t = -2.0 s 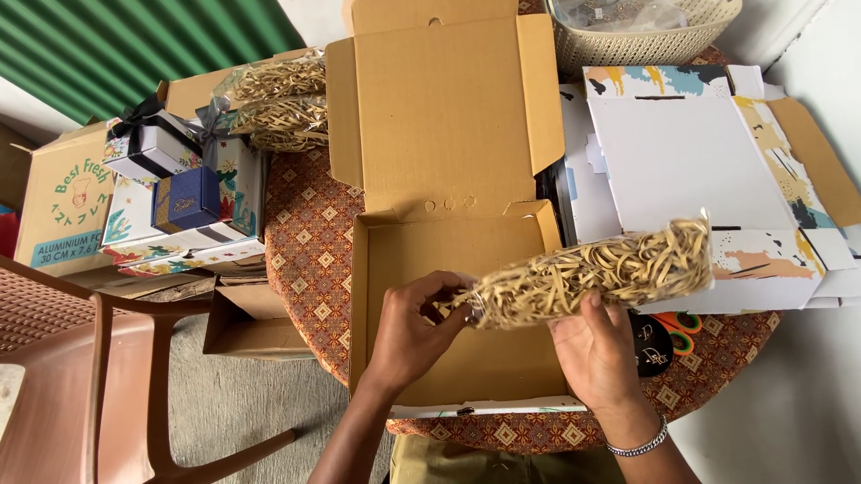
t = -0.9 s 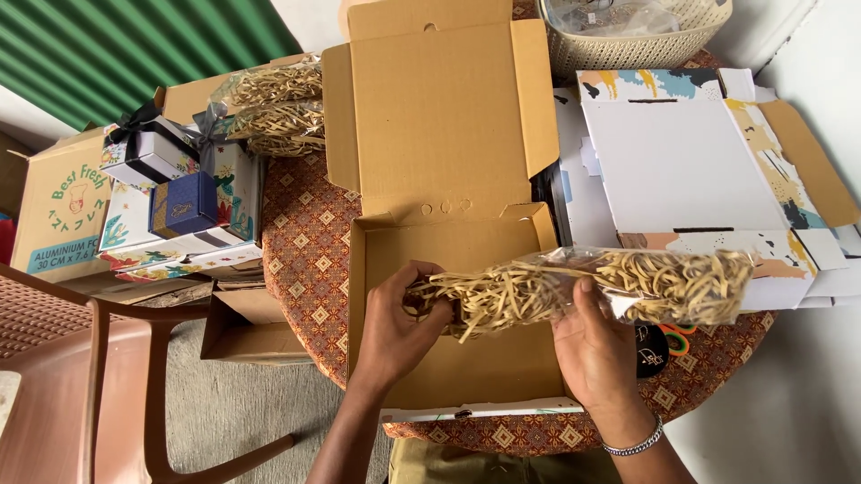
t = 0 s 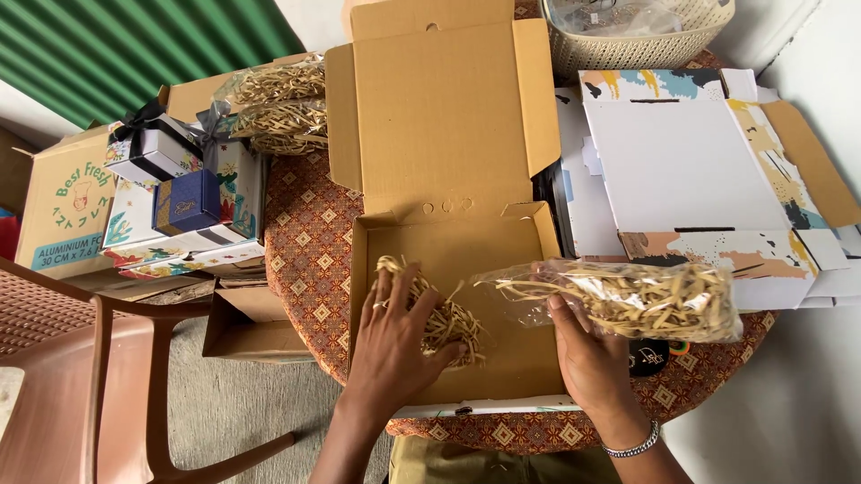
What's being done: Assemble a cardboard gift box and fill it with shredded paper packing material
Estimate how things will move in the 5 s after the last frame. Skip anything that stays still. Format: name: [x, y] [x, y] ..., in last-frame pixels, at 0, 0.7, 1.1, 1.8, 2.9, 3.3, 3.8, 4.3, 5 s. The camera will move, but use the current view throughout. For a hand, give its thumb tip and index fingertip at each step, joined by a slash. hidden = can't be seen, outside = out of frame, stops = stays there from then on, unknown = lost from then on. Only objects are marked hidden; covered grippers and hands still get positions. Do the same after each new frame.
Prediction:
clear plastic bag: [619, 298] [610, 303] [592, 294] [580, 295] [546, 302] [547, 305] [567, 293] [563, 297] [556, 304]
left hand: [459, 352]/[439, 295] [453, 314]/[417, 303] [425, 315]/[413, 290] [449, 330]/[439, 321] unknown
right hand: [554, 306]/[592, 262] [539, 309]/[561, 261] [535, 317]/[578, 240] [582, 313]/[591, 246] [518, 321]/[533, 255] [517, 324]/[532, 262] [540, 311]/[552, 246] [546, 303]/[552, 258] [579, 292]/[548, 273]

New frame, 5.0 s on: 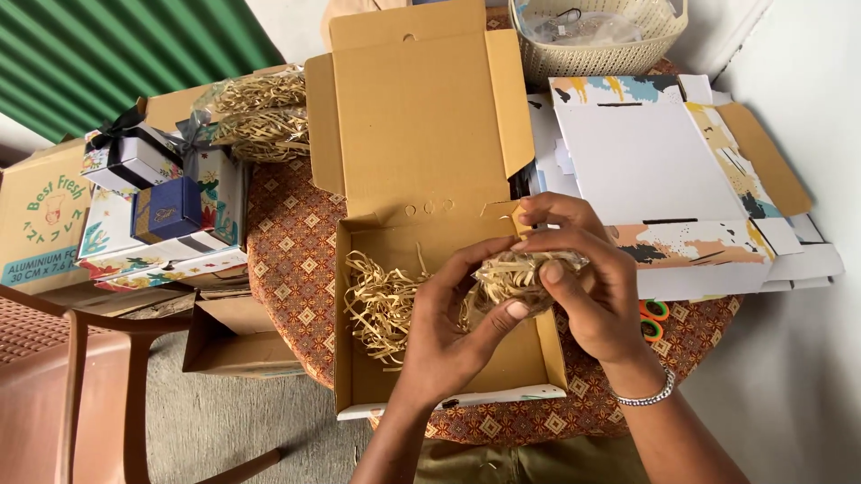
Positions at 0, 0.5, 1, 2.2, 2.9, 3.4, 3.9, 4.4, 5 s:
clear plastic bag: [527, 280] [523, 282] [517, 285] [451, 256] [436, 255] [437, 263] [434, 259] [424, 271] [308, 260]
tan shredded paper: [383, 304] [383, 304] [383, 304] [383, 304] [383, 304] [383, 304] [383, 304] [439, 299] [454, 302]
left hand: [527, 306]/[510, 241] [510, 284]/[502, 275] [501, 273]/[499, 266] [491, 275]/[452, 247] [404, 261]/[393, 257] [458, 277]/[441, 259] [438, 270]/[390, 281] [372, 251]/[381, 247] [198, 243]/[193, 234]
right hand: [546, 265]/[519, 252] [539, 277]/[535, 249] [537, 277]/[530, 259] [550, 273]/[548, 244] [491, 301]/[496, 286] [475, 302]/[475, 257] [484, 299]/[482, 287] [483, 319]/[483, 297] [516, 305]/[528, 288]

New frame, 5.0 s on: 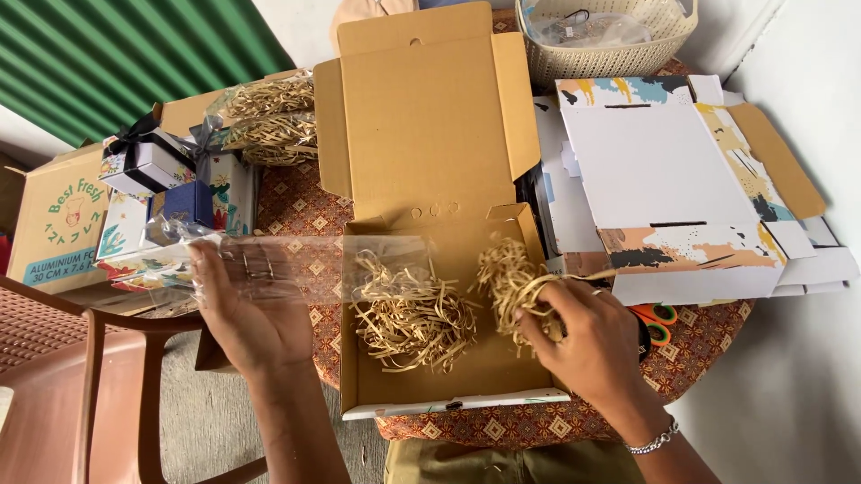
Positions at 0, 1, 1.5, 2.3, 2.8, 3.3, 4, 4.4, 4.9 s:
clear plastic bag: [312, 269] [421, 286] [498, 285] [593, 84] [623, 20] [606, 7] [631, 22] stops
tan shredded paper: [457, 309] [463, 321] [463, 321] [449, 290] [445, 286] [435, 281] [434, 301] [448, 309] [453, 303]
left hand: [207, 250]/[202, 241] [365, 260]/[359, 237] [407, 276]/[416, 255] [458, 315]/[460, 293] [463, 318]/[463, 298] [459, 303]/[459, 288] [458, 313]/[462, 290] [473, 338]/[470, 284] [424, 300]/[434, 274]
right hand: [521, 312]/[533, 295] [518, 318]/[514, 304] [548, 293]/[530, 248] unknown

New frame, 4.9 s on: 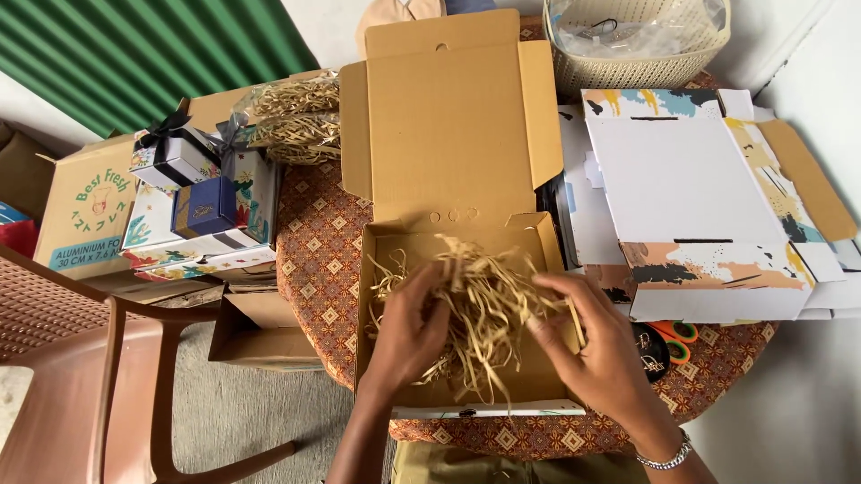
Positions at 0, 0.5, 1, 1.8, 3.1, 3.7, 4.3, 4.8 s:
tan shredded paper: [474, 309] [478, 329] [488, 314] [472, 323] [478, 323] [482, 305] [478, 305] [479, 312]
left hand: [443, 304]/[454, 278] [448, 324]/[468, 294] [476, 288]/[485, 248] [469, 306]/[503, 264] [475, 324]/[497, 280] [464, 291]/[482, 248] [476, 322]/[518, 286] [481, 329]/[506, 281]
right hand: [532, 326]/[538, 281] [538, 334]/[524, 299] [540, 321]/[556, 254] [505, 365]/[500, 318] [533, 348]/[509, 297] [545, 289]/[523, 257] [526, 356]/[503, 322] [541, 363]/[511, 329]

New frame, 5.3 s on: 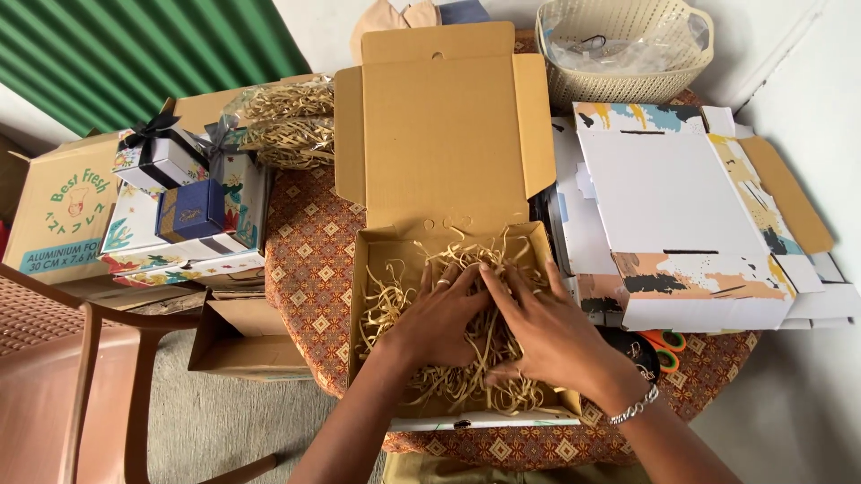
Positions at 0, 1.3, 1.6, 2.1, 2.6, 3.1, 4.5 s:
left hand: [471, 354]/[498, 301] [470, 351]/[497, 281] [483, 348]/[493, 277] [461, 348]/[489, 278] [474, 327]/[494, 282] [484, 341]/[499, 312] [462, 421]/[428, 420]
right hand: [495, 382]/[471, 262] [535, 397]/[491, 384] [535, 385]/[495, 394] [523, 351]/[490, 272] [543, 345]/[533, 315] [585, 423]/[590, 422] [500, 419]/[507, 409]

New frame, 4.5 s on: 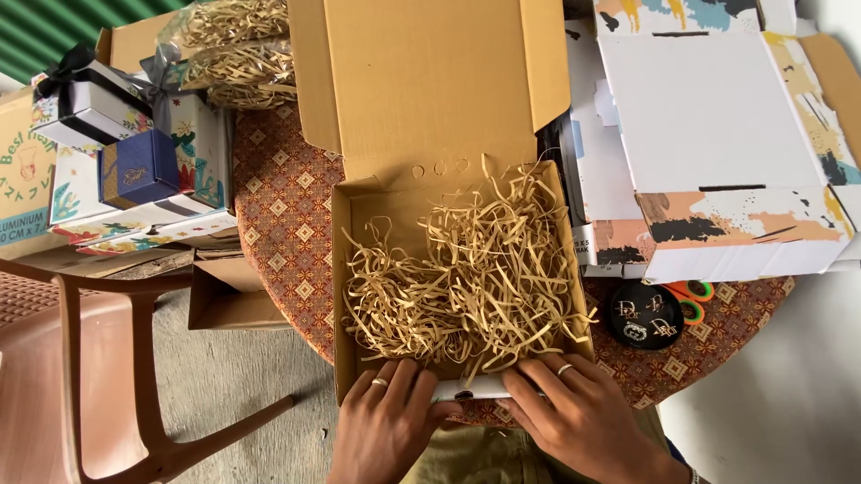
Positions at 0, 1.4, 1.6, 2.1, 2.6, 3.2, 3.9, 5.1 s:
left hand: [462, 401]/[426, 398] [420, 393]/[419, 390] [427, 396]/[425, 386] [450, 426]/[424, 395] [414, 341]/[413, 324] [419, 356]/[395, 309] [423, 360]/[405, 348] [367, 308]/[346, 270]
right hand: [504, 393]/[512, 383] [520, 382]/[518, 373] [522, 383]/[516, 373] [508, 427]/[512, 392] [511, 313]/[436, 285] [512, 337]/[452, 276] [444, 286]/[419, 297] [465, 298]/[440, 274]

